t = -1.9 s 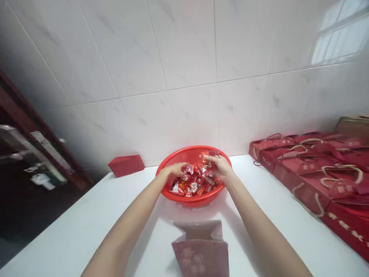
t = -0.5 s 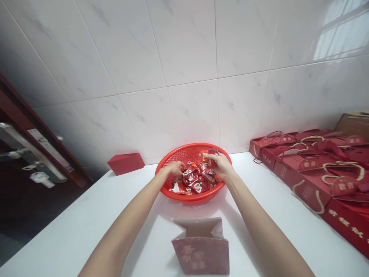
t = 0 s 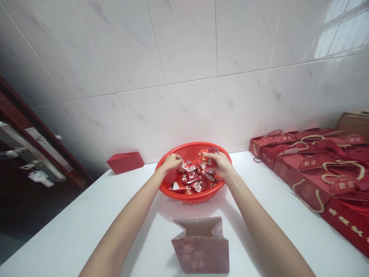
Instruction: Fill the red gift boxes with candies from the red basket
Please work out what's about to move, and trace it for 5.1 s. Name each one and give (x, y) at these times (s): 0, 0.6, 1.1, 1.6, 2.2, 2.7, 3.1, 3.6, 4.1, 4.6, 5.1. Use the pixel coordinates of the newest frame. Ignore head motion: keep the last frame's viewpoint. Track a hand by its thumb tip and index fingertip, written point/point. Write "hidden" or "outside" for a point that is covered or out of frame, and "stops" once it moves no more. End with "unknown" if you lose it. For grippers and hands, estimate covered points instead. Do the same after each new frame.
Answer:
handful of red wrapped candies: (209, 155) (209, 155) (208, 155) (208, 154) (214, 153) (213, 153) (213, 153) (212, 153) (218, 155) (217, 183) (220, 193)
red and gold wrapped candy: hidden hidden hidden hidden hidden hidden hidden (194, 164) (186, 156) (188, 191) hidden
left hand: (181, 164)/(183, 167) (177, 184)/(180, 178) (186, 188)/(187, 187) (185, 175)/(187, 180) (196, 175)/(200, 165) (191, 164)/(195, 157) (193, 163)/(193, 169) (195, 175)/(195, 166) (192, 166)/(192, 149) (195, 206)/(192, 165) (187, 234)/(171, 248)
right hand: (202, 154)/(203, 152) (202, 154)/(204, 152) (201, 154)/(203, 153) (201, 154)/(203, 153) (207, 151)/(210, 149) (207, 151)/(209, 149) (207, 151)/(209, 150) (206, 152)/(208, 150) (208, 150)/(209, 150) (194, 190)/(204, 178) (200, 202)/(205, 191)

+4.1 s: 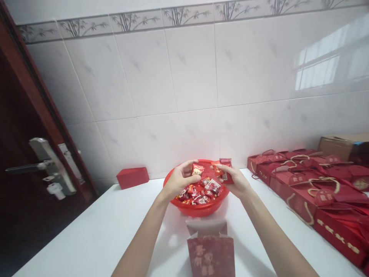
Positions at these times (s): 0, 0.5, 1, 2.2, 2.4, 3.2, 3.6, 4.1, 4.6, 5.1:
red floral gift box with gold characters: (210, 251) (210, 251) (214, 251) (217, 239) (218, 239) (217, 241) (217, 241) (212, 228) (216, 226) (214, 226)
handful of red wrapped candies: (223, 169) (225, 186) (228, 192) (218, 194) (221, 195) hidden hidden hidden hidden hidden
red and gold wrapped candy: (198, 170) (202, 196) hidden hidden hidden hidden hidden hidden hidden hidden
left hand: (204, 178)/(201, 164) (209, 206)/(204, 176) (203, 228)/(191, 241) (202, 234)/(211, 209) (202, 235)/(212, 211) (202, 235)/(215, 214) (202, 232)/(215, 214) (207, 216)/(211, 212) (203, 210)/(206, 207) (207, 215)/(205, 213)
right hand: (216, 165)/(216, 165) (211, 189)/(215, 184) (215, 199)/(218, 192) (206, 201)/(213, 199) (206, 191)/(216, 193) (212, 210)/(213, 212) (212, 209)/(211, 210) (224, 219)/(214, 210) (216, 203)/(232, 207) (219, 202)/(221, 209)

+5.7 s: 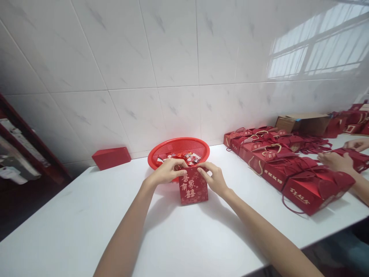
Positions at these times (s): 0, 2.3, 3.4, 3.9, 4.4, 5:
plain red gift box with white oval panel: (112, 158) (112, 158) hidden hidden (115, 148) (174, 213)

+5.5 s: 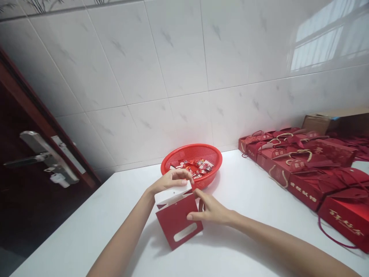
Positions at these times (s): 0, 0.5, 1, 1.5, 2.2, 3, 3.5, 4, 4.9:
handful of dark red wrapped candies: hidden hidden hidden (199, 162) (201, 153) (204, 151) (208, 148) (206, 150) (206, 150)
left hand: (189, 184)/(191, 182) (194, 167)/(195, 168) (196, 183)/(200, 175) (194, 165)/(197, 166) (195, 161)/(196, 160) (200, 178)/(201, 174) (190, 160)/(191, 162) (189, 188)/(189, 179) (191, 164)/(197, 162)
right hand: (187, 221)/(187, 201) (202, 151)/(202, 153) (199, 160)/(198, 162) (201, 162)/(199, 161) (202, 154)/(204, 154) (203, 151)/(206, 150) (207, 147)/(207, 147) (204, 149)/(204, 149) (204, 151)/(205, 149)

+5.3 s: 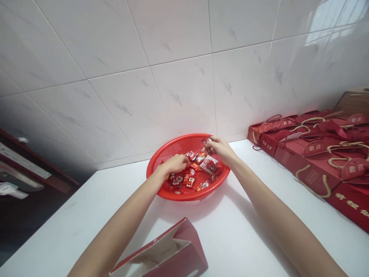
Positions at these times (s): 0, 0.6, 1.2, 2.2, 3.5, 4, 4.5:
left hand: (184, 165)/(189, 167) (191, 173)/(193, 170) (202, 154)/(195, 156) (198, 175)/(197, 169) (200, 185)/(206, 182) (182, 138)/(186, 143) (183, 150)/(179, 153)
right hand: (206, 146)/(208, 144) (206, 146)/(208, 144) (199, 150)/(204, 148) (201, 149)/(203, 146) (200, 150)/(202, 147) (201, 146)/(204, 146) (200, 146)/(204, 146)

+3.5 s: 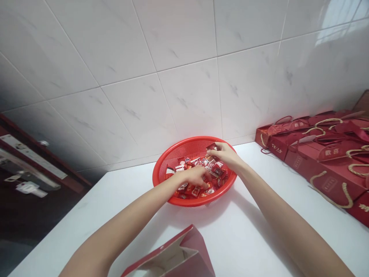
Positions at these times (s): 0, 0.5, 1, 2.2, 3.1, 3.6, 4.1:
handful of dark red wrapped candies: (212, 149) (213, 148) (213, 147) (215, 150) (213, 148) (206, 149) (181, 161)
small red wrapped candies: hidden hidden hidden (189, 157) (188, 147) (180, 149) (86, 249)
left hand: (206, 188)/(212, 186) (187, 141)/(191, 146) (188, 153)/(185, 156) (189, 152)/(187, 157) (196, 151)/(191, 141) (194, 149)/(193, 144) (123, 257)/(140, 240)
right hand: (206, 153)/(208, 150) (207, 150)/(210, 149) (206, 149)/(210, 149) (211, 142)/(210, 143) (208, 146)/(211, 146) (206, 147)/(205, 148) (183, 161)/(183, 162)

